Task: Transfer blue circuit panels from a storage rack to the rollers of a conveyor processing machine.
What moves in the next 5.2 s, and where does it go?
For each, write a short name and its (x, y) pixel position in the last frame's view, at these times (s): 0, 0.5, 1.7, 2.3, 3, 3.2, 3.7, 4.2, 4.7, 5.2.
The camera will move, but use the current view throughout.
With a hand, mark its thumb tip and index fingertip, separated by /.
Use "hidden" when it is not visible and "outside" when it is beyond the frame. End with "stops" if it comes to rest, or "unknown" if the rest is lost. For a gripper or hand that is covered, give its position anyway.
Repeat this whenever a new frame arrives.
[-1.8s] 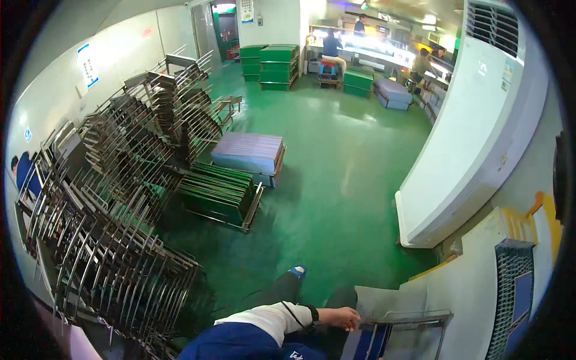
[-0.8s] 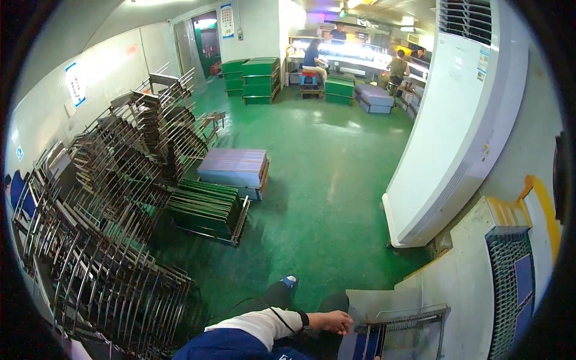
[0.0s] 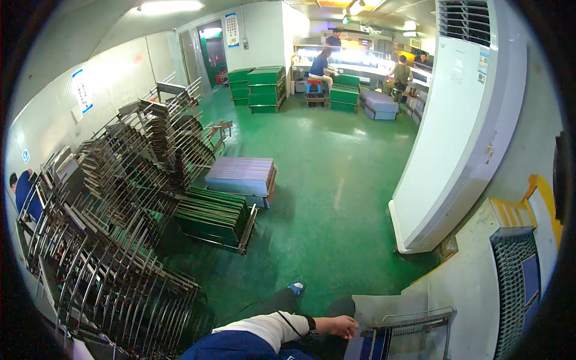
blue circuit panel: (379, 345) (379, 345) (380, 352) (437, 355) (480, 332) (480, 331) (488, 327) (506, 290) (509, 287) (513, 286)
blue circuit panel: (388, 344) (388, 344) (390, 348) hidden hidden hidden (492, 354) hidden hidden hidden
left hand: (358, 326)/(358, 328) (358, 327)/(358, 329) (364, 328)/(362, 330) (380, 343)/(378, 345) (452, 324)/(449, 324) (457, 322)/(454, 322) (473, 307)/(470, 308) (488, 280)/(488, 273) (437, 308)/(437, 306) (349, 326)/(347, 327)
right hand: outside outside outside outside (491, 357)/(489, 348) outside/(476, 358) unknown

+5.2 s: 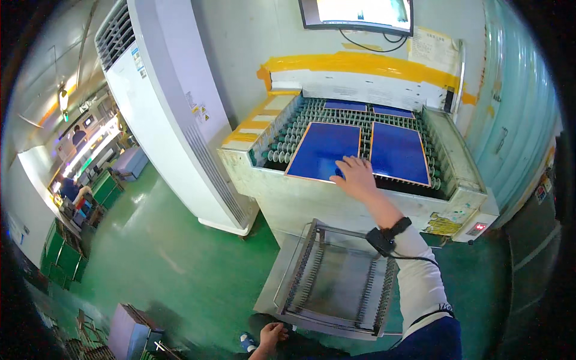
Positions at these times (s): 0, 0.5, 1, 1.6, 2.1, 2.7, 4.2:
blue circuit panel: (325, 151) (335, 138) (337, 126) stops
blue circuit panel: (399, 154) (399, 154) (398, 145) (392, 137) (393, 136) (391, 130) (391, 130)
blue circuit panel: (326, 323) (326, 323) (326, 323) (326, 323) (326, 323) hidden (317, 315)
right hand: (334, 180)/(340, 163) (343, 157)/(346, 147) (370, 161)/(378, 150) (364, 154)/(368, 145) (364, 152)/(371, 142) (324, 322)/(324, 304) (325, 315)/(333, 316)

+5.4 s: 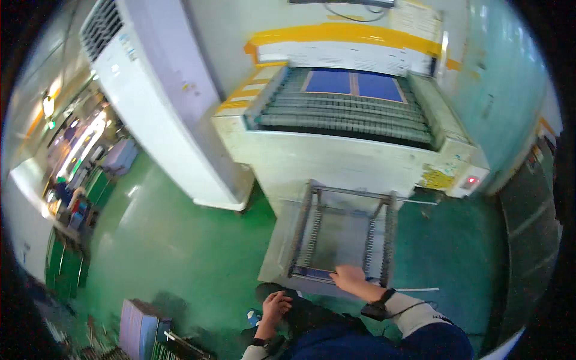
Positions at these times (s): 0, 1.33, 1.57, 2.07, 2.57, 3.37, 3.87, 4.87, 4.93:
blue circuit panel: (324, 274) (321, 271) (331, 265) (350, 143) (344, 106) (349, 103) (344, 101) stops
left hand: (281, 293)/(283, 293) (286, 287)/(290, 287) (287, 287)/(290, 287) (282, 292)/(285, 292) (282, 292)/(284, 292) (282, 292)/(285, 292) (290, 287)/(290, 290) (289, 271)/(292, 276) (289, 273)/(292, 278)
right hand: (332, 276)/(339, 276) (336, 274)/(341, 267) (347, 263)/(354, 258) (379, 145)/(375, 140) (353, 111)/(348, 117) (345, 121)/(351, 109) (339, 201)/(342, 207) (361, 289)/(366, 293) (365, 289)/(371, 290)

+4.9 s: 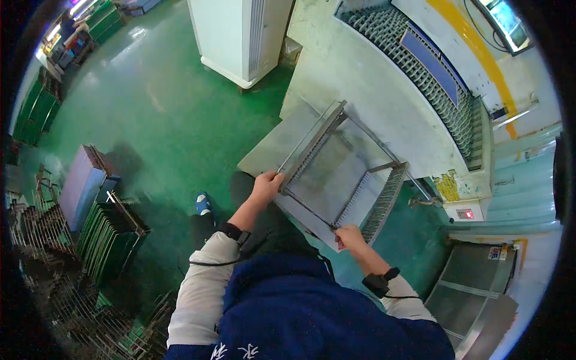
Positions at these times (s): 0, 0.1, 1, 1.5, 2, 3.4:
slotted metal rack: (340, 175) (340, 175) (346, 189) (336, 171) (327, 168) (325, 158)
left hand: (281, 175)/(280, 181) (281, 177)/(279, 183) (287, 183)/(286, 193) (287, 180)/(286, 187) (285, 179)/(284, 184) (292, 145)/(288, 151)
right hand: (336, 231)/(338, 238) (339, 234)/(343, 237) (381, 150)/(387, 149) (379, 142)/(380, 144) (379, 143)/(377, 143) (335, 163)/(332, 161)

